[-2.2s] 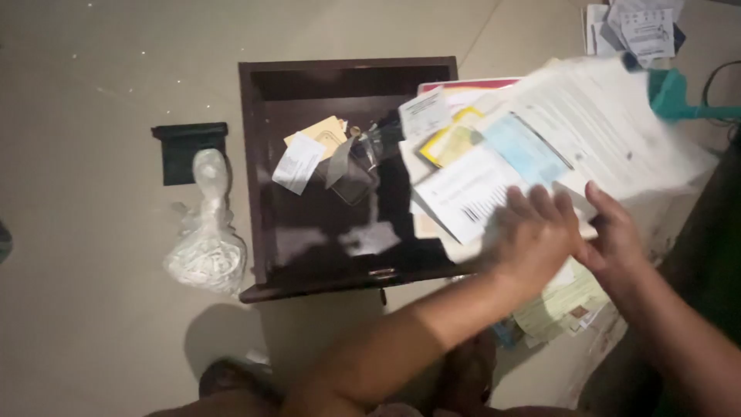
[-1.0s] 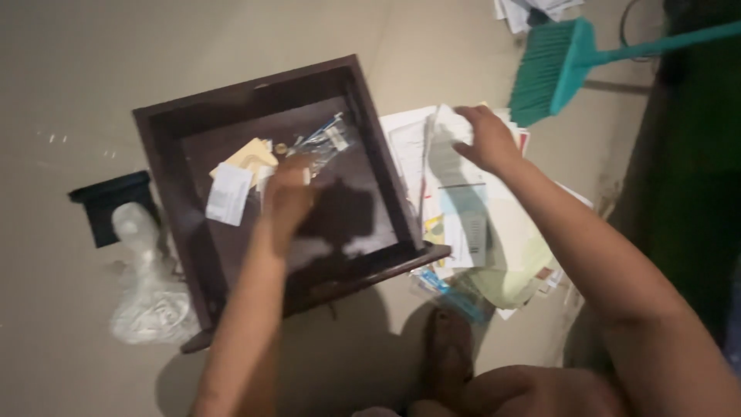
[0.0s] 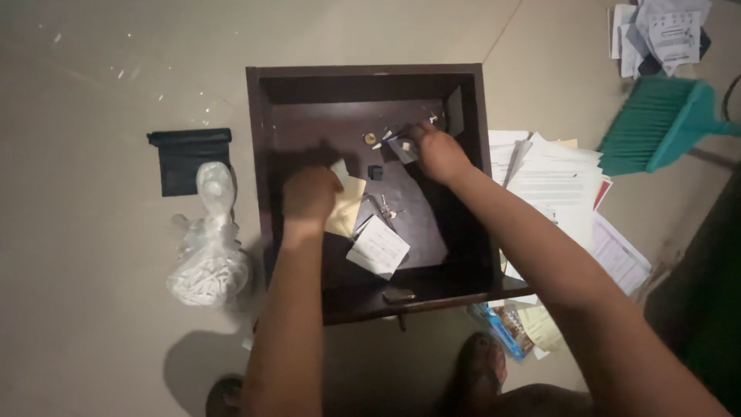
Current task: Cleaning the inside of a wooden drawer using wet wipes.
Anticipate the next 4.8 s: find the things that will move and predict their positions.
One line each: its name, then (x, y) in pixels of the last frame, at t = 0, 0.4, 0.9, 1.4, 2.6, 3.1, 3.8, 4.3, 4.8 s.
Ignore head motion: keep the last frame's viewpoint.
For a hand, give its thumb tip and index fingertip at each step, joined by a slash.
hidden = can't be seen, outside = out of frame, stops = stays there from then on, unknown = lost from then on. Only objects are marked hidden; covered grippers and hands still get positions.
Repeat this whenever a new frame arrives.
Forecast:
white handwritten note: (377, 247) (377, 247) (377, 247) (377, 247) (383, 226) (432, 189) (548, 241) (536, 236) (530, 230)
white printed slip: (339, 171) (324, 151) (457, 163) (608, 198) (551, 209) hidden hidden hidden hidden
clear zip bag with blue strip: (404, 141) (391, 154) (486, 175) (588, 209) (548, 239) stops
clear plastic phone case: (370, 218) (370, 218) (370, 218) (370, 218) (377, 194) (457, 153) (552, 166) (522, 238) (522, 238)
small metal keys: (387, 207) (387, 207) (387, 207) (387, 207) (398, 195) (460, 197) (572, 200) (542, 210) hidden
left hand: (331, 189)/(333, 190) (317, 180)/(331, 163) (478, 164)/(470, 156) (586, 240)/(567, 199) (361, 226)/(348, 216) (440, 216)/(426, 125) (508, 194)/(532, 160) (490, 223)/(516, 211) (482, 195)/(494, 187)
right hand: (422, 159)/(409, 136) (408, 167)/(397, 148) (492, 185)/(478, 171) (572, 222)/(563, 203) (397, 211)/(398, 195) (450, 186)/(460, 186) (578, 189)/(582, 192) (538, 212)/(551, 197) (534, 207)/(540, 178)

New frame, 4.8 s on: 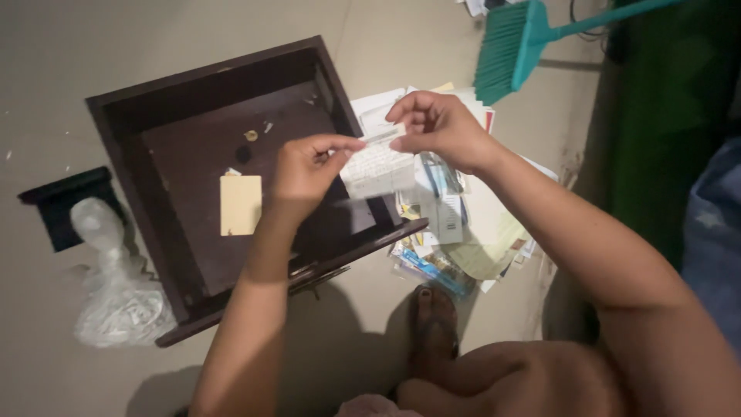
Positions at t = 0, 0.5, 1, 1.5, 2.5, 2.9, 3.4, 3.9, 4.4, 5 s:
white handwritten note: (377, 164) (304, 162) (298, 174) (320, 162) (320, 157) (299, 157) (298, 170) (423, 133) (415, 180) (415, 180)
yellow ID card: (241, 205) (241, 205) (241, 205) (241, 205) (241, 205) (241, 205) (241, 205) (241, 205) (267, 206) (281, 196)
left hand: (349, 153)/(358, 143) (326, 158)/(320, 116) (317, 158)/(305, 115) (340, 174)/(317, 105) (338, 169)/(312, 104) (316, 155)/(281, 90) (286, 139)/(280, 99) (227, 157)/(210, 134) (248, 214)/(248, 204) (252, 188)/(273, 194)
right hand: (396, 149)/(390, 124) (367, 141)/(357, 120) (362, 140)/(350, 113) (376, 136)/(365, 100) (375, 142)/(371, 76) (368, 184)/(351, 128) (364, 192)/(349, 142) (453, 148)/(445, 116) (344, 187)/(331, 166) (296, 206)/(295, 199)

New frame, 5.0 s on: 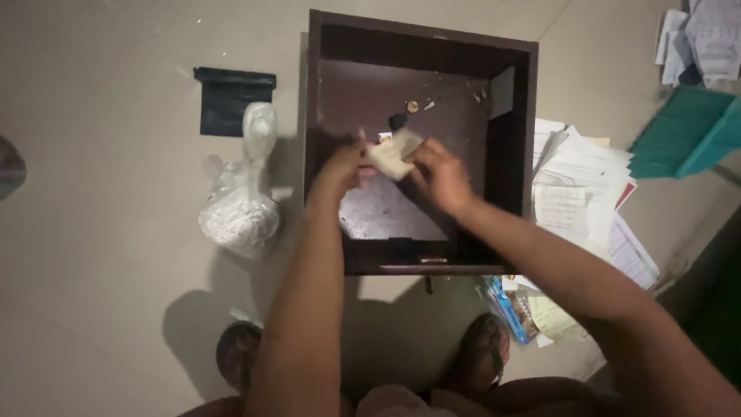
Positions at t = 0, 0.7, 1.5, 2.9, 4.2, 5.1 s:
yellow ID card: (393, 155) (431, 152) (444, 149) (481, 134) (371, 117) (400, 152)
white card with blue writing: (501, 91) (501, 91) (501, 91) (501, 91) (501, 91) (492, 153)
left hand: (364, 135)/(375, 148) (396, 128)/(397, 115) (388, 112)/(387, 118) (351, 86)/(384, 92) (343, 99)/(358, 92) (379, 124)/(391, 117)
right hand: (409, 172)/(411, 165) (463, 154)/(465, 151) (477, 153)/(477, 152) (457, 120)/(458, 117) (464, 167)/(461, 131) (497, 145)/(501, 100)

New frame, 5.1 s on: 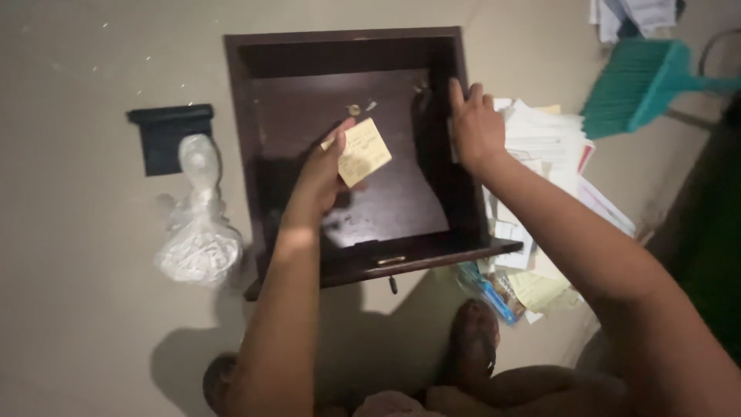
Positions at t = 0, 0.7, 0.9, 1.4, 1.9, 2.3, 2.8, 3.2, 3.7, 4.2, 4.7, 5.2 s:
yellow ID card: (359, 152) (412, 158) (412, 156) (414, 143) (432, 182) (422, 148) (355, 168) (271, 120) (293, 138) (324, 129) (396, 119) (359, 118)
white card with blue writing: (454, 137) (458, 135) (458, 136) (477, 102) (509, 170) stops
small black square piece: hidden (335, 121) (335, 121) (335, 121) (335, 121) (335, 121) (335, 121) (335, 121) (329, 129) (337, 135) (408, 135) (522, 180)
small gold coin: (353, 110) (353, 110) (353, 110) (353, 110) (353, 110) (353, 110) (353, 110) (353, 110) (332, 115) (345, 148) (427, 153) hidden
left hand: (338, 127)/(350, 119) (425, 138)/(433, 114) (426, 138)/(433, 112) (417, 141)/(416, 104) (425, 182)/(421, 173) (387, 141)/(385, 139) (312, 133)/(298, 108) (265, 121)/(239, 82) (290, 145)/(291, 122) (322, 127)/(317, 110) (397, 119)/(400, 121) (353, 120)/(355, 100)
right hand: (462, 128)/(456, 82) (483, 158)/(463, 152) (482, 161)/(462, 154) (495, 112)/(492, 99) (532, 150)/(540, 138) (441, 157)/(446, 149) (372, 169)/(376, 167) (359, 144)/(361, 102) (345, 141)/(341, 118) (361, 136)/(347, 147) (418, 119)/(395, 140) (517, 174)/(514, 183)

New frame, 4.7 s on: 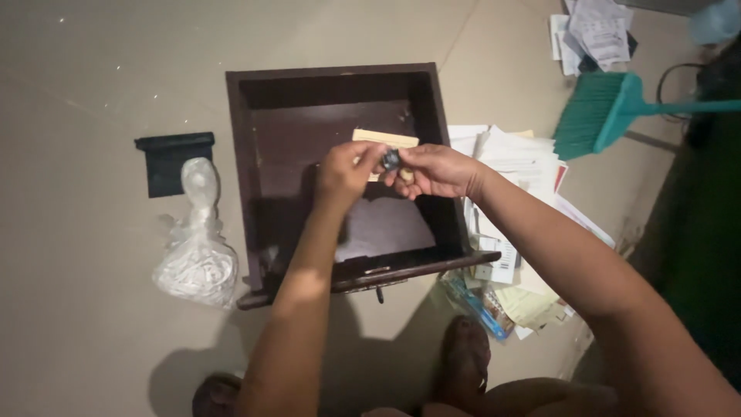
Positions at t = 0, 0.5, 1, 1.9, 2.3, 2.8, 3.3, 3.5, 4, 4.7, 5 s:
yellow ID card: (382, 147) (349, 147) (268, 135) (303, 148) (359, 140) (399, 145) (406, 147) stops
small black square piece: (390, 160) (505, 202) hidden hidden (473, 202) stops
tiny ID photo: (321, 170) (321, 170) (321, 170) (352, 157) (410, 129) (468, 117) (476, 126) (474, 126) (474, 125) (455, 166) (453, 169)
left hand: (383, 147)/(386, 149) (344, 150)/(346, 132) (260, 143)/(262, 120) (305, 164)/(294, 128) (357, 161)/(317, 93) (395, 176)/(354, 89) (403, 178)/(362, 86) (403, 178)/(361, 88) (399, 170)/(363, 88) stops
right hand: (402, 147)/(383, 166) (501, 198)/(500, 206) (418, 160)/(413, 149) (354, 162)/(346, 155) (418, 123)/(416, 121) (473, 110)/(462, 100) (476, 123)/(471, 115) (472, 127)/(469, 115) (474, 125)/(469, 117) (458, 168)/(456, 167) (457, 169)/(456, 168)

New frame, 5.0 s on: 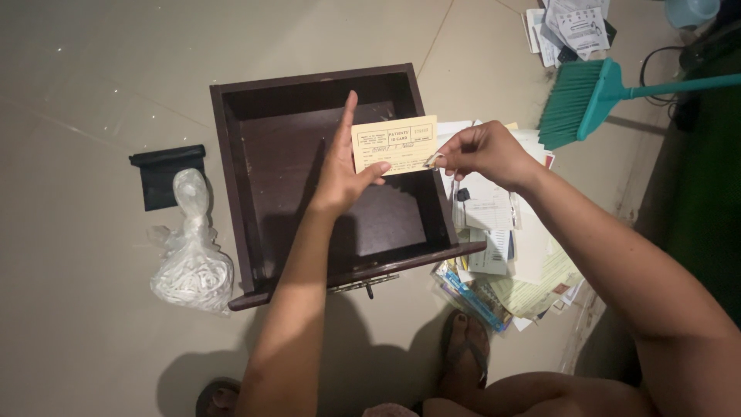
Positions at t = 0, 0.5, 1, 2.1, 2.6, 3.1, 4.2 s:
tiny ID photo: (435, 161) (437, 162) (435, 163) (434, 165) (432, 166) (432, 165) (403, 163)
left hand: (387, 165)/(347, 93) (373, 149)/(349, 97) (368, 144)/(346, 102) (356, 139)/(375, 124) (356, 140)/(375, 125) (356, 139)/(377, 127) (377, 156)/(385, 148)
right hand: (441, 162)/(440, 162) (442, 165)/(441, 164) (442, 165)/(440, 164) (441, 167)/(440, 165) (441, 167)/(439, 166) (441, 168)/(439, 165) (411, 154)/(411, 150)

